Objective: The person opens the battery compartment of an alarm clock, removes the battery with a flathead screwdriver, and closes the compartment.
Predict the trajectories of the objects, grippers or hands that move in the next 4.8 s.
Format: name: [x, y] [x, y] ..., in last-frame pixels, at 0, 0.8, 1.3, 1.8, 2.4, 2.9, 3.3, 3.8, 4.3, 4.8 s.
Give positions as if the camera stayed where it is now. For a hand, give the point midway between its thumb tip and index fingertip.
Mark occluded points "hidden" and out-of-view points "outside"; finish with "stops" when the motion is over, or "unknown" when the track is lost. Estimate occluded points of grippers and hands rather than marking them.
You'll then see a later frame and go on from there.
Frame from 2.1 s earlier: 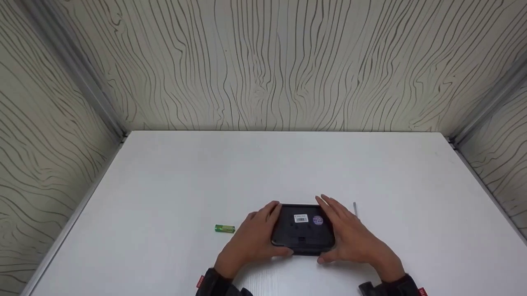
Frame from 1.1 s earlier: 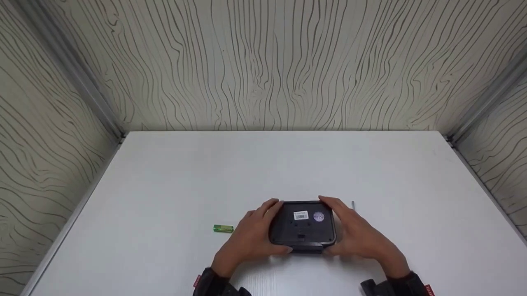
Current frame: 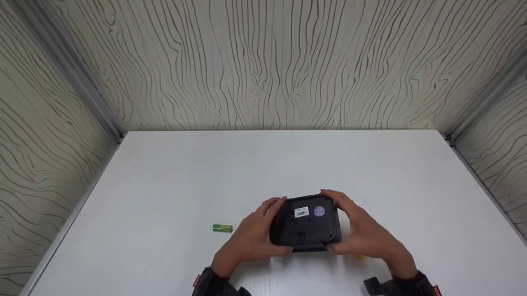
left hand: [296, 228] [298, 229] [307, 233] [307, 233] [306, 233] [304, 231] stops
right hand: [331, 226] [332, 226] [325, 230] [323, 231] [323, 230] [323, 227] [330, 226] [328, 228] [313, 237] [310, 239]

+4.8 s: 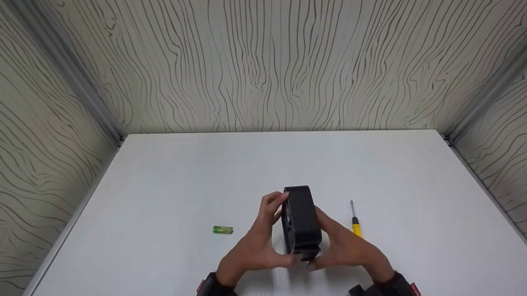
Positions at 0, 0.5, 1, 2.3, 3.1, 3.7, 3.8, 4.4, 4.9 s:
left hand: [301, 229] [300, 230] [295, 228] [291, 220] [297, 226] [296, 227] [295, 228] [294, 230] [292, 233]
right hand: [309, 239] [309, 239] [315, 232] [330, 224] [327, 227] [326, 229] [326, 229] [325, 231] [323, 234]

